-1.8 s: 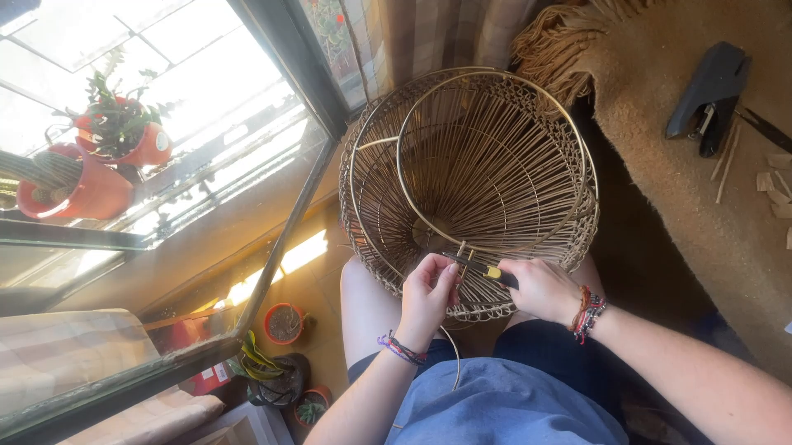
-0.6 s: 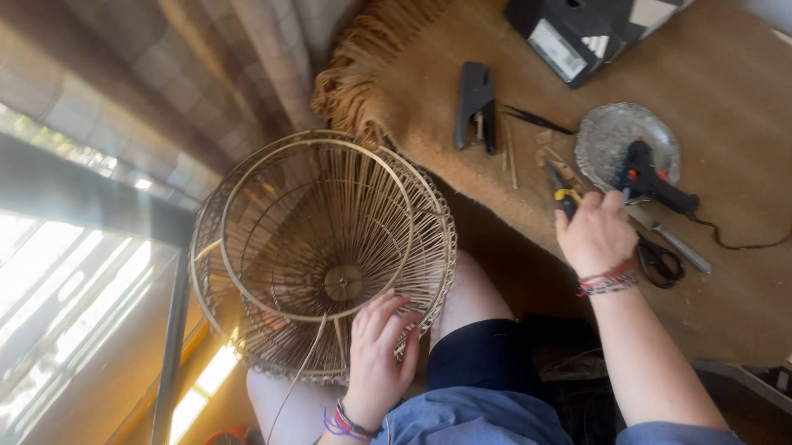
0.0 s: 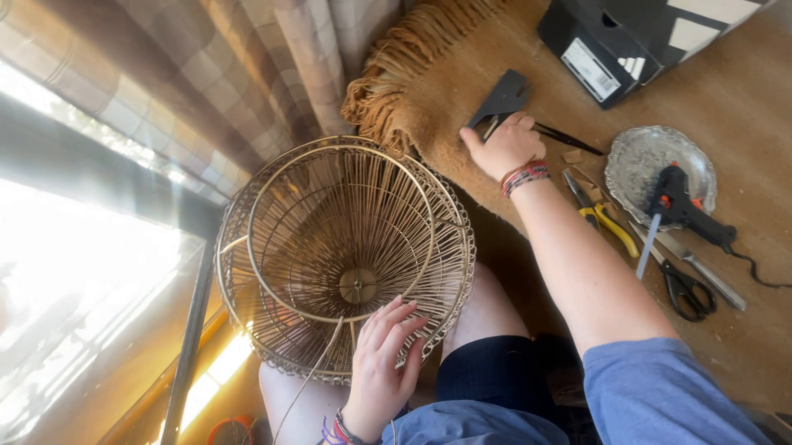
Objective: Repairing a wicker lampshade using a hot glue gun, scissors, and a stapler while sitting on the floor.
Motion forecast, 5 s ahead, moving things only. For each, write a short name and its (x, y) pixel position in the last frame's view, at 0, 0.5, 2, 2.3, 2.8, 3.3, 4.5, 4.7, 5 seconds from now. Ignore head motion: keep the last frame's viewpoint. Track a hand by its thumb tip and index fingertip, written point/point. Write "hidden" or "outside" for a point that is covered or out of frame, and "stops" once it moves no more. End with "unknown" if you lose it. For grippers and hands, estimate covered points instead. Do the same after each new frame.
round wicker lampshade: (345, 257) (337, 258) (305, 267) (299, 262) (300, 256) (305, 257) (310, 259) (317, 257) (323, 258)
dark gray stapler: (500, 103) (482, 168) (398, 342) (394, 345) (394, 347) (395, 349) (415, 354) (422, 345) (428, 338)
thin wicker strand: (312, 375) (301, 374) (341, 412) (334, 410) (333, 406) (338, 404) (346, 404) (352, 400) (358, 400)
left hand: (421, 344)/(425, 323) (401, 340)/(405, 322) (324, 355)/(327, 360) (324, 359)/(327, 358) (327, 362)/(328, 359) (329, 363)/(332, 362) (338, 357)/(337, 343) (345, 346)/(348, 335) (349, 346)/(353, 337)
right hand: (464, 129)/(522, 124) (481, 195)/(504, 179) (414, 369)/(408, 356) (409, 370)/(401, 357) (408, 372)/(403, 362) (412, 373)/(403, 358) (441, 379)/(423, 356) (445, 372)/(430, 350) (450, 366)/(437, 344)

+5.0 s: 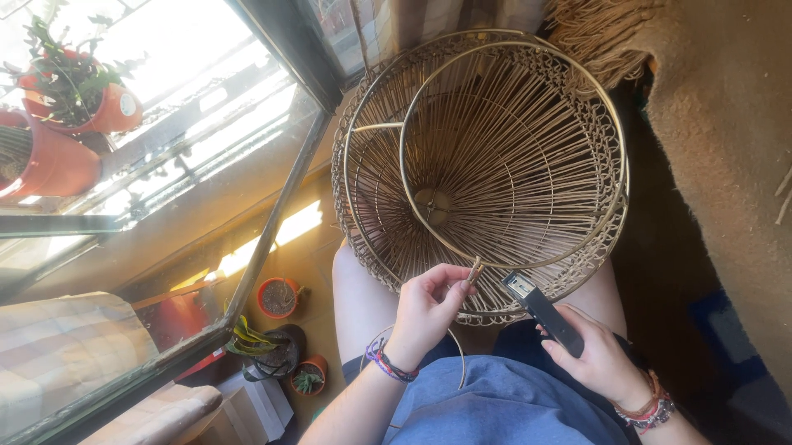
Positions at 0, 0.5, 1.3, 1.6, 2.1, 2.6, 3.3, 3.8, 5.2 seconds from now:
round wicker lampshade: (479, 177) (481, 177) (476, 180) (477, 183) (479, 185) (495, 180) (537, 187) (558, 185) (466, 177)
yellow-handled needle-nose pliers: hidden hidden hidden hidden hidden outside outside outside (489, 312)
dark gray stapler: (542, 311) (541, 312) (526, 310) (523, 310) (512, 309) (598, 277) (754, 137) stops
thin wicker strand: (457, 342) (458, 345) (455, 348) (454, 355) (450, 352) (470, 352) (455, 286) (473, 277) (437, 345)
left hand: (467, 285)/(473, 276) (467, 282)/(471, 277) (464, 279)/(464, 283) (466, 283)/(458, 272) (453, 278)/(451, 276) (483, 288)/(484, 275) (578, 325)/(598, 311) (595, 329)/(618, 311) (442, 274)/(448, 263)
right hand: (548, 348)/(540, 318) (549, 350)/(538, 324) (536, 349)/(521, 322) (531, 349)/(517, 320) (524, 347)/(511, 316) (602, 324)/(583, 296) (779, 223)/outside outside (522, 351)/(479, 335)

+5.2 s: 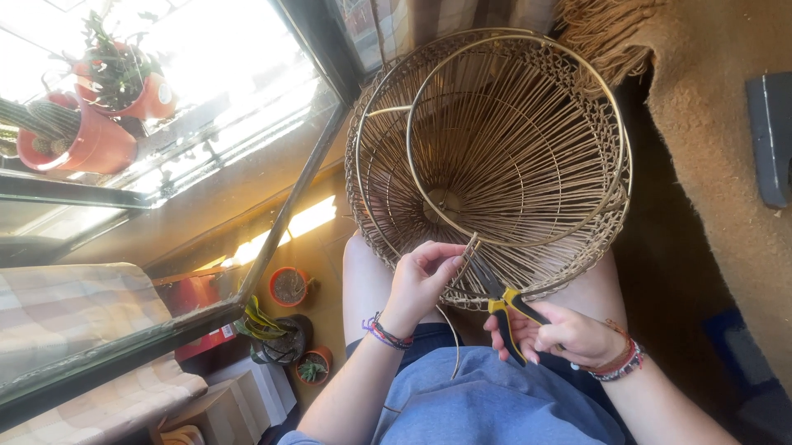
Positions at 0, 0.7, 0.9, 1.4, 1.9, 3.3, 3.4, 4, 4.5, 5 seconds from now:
round wicker lampshade: (488, 169) (494, 168) (495, 166) (504, 166) (508, 161) (493, 150) (493, 149) (491, 146) (490, 146) (493, 153)
yellow-handled needle-nose pliers: (504, 300) (566, 289) (663, 275) outside outside stops
dark gray stapler: (771, 136) (771, 136) (771, 136) (771, 136) (781, 135) (514, 295) (515, 296) (517, 299) (515, 298) (524, 314)
thin wicker strand: (452, 330) (455, 330) (461, 328) (472, 318) (473, 316) (458, 311) stops
left hand: (459, 262)/(465, 252) (462, 263)/(472, 251) (464, 255)/(473, 250) (465, 251)/(462, 255) (464, 254)/(470, 247) (458, 270)/(461, 268) stops
right hand: (534, 340)/(493, 323) (582, 320)/(574, 269) (652, 301)/(662, 278) outside (772, 192)/outside (523, 325)/(508, 290) (522, 324)/(506, 291) (520, 322)/(508, 292) (513, 317)/(514, 303) (534, 342)/(519, 308)

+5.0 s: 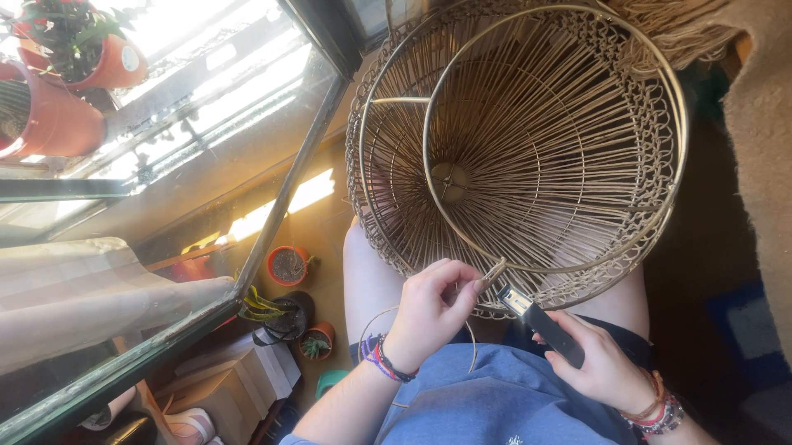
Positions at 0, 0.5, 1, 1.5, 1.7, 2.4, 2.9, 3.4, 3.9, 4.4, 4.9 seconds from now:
round wicker lampshade: (516, 155) (512, 166) (535, 163) (534, 151) (533, 149) (532, 160) (515, 158) (515, 157) (519, 156) stops
yellow-handled needle-nose pliers: outside outside outside outside outside (575, 316) (527, 312) (522, 308) (545, 297) (763, 302) outside
dark gray stapler: (540, 323) (589, 316) (699, 266) outside outside stops
thin wicker strand: (471, 336) (473, 349) (492, 341) (489, 327) (484, 323) (479, 334) (468, 335) (470, 336) (472, 336) (480, 331) (486, 332)
left hand: (476, 286)/(480, 286) (481, 288)/(488, 274) (494, 262)/(490, 258) (483, 255)/(481, 246) (481, 256)/(479, 247) (488, 258)/(490, 251) (478, 259)/(477, 261) (469, 267)/(483, 261) (471, 266)/(483, 261) (483, 248)/(480, 248) (476, 245)/(473, 248)
right hand: (551, 357)/(535, 318) (587, 360)/(574, 334) (702, 311)/(704, 280) outside outside (583, 349)/(542, 320) (554, 353)/(510, 328) (554, 344)/(514, 323) (577, 303)/(568, 276) (745, 314)/(791, 311) outside

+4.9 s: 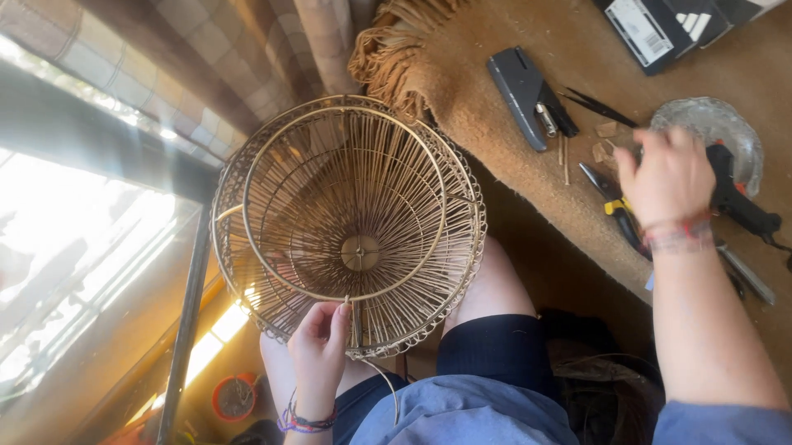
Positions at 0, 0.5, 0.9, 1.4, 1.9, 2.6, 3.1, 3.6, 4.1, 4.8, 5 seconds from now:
round wicker lampshade: (349, 226) (344, 230) (341, 227) (333, 231) stops
black tweezers: (600, 108) (477, 221) (373, 318) (353, 322) (350, 321) (347, 319) (351, 315) (354, 311) (352, 312) stops
thin wicker strand: (385, 377) (373, 382) (371, 385) (367, 390) (368, 391) stops
left hand: (344, 310)/(347, 313) (352, 326)/(351, 313) (353, 325)/(355, 310) (353, 323)/(354, 310) (354, 325)/(355, 310) (357, 324)/(355, 311) (360, 322)/(357, 311) (358, 320)/(355, 309) stops
right hand: (623, 151)/(638, 140) (557, 174)/(556, 166) (409, 321)/(389, 305) (400, 323)/(370, 310) (399, 321)/(369, 309) (402, 322)/(371, 306) (392, 309)/(387, 313) (394, 303)/(392, 306) (391, 298)/(395, 306) (385, 300)/(389, 304) (385, 302)/(386, 308)

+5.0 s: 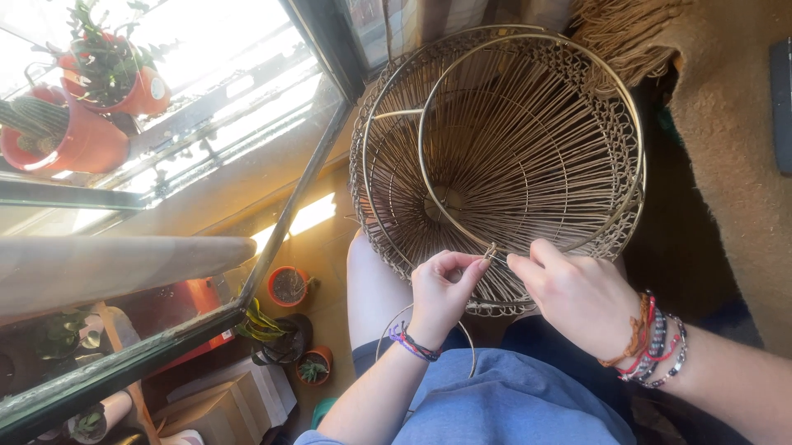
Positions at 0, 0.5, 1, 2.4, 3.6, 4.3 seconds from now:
black tweezers: (502, 258) (527, 276) (509, 280) (505, 276) stops
right hand: (532, 267)/(531, 274) (566, 301)/(548, 278) (540, 297)/(526, 274) (536, 292)/(519, 273) (524, 285)/(516, 282) (525, 285)/(515, 283)

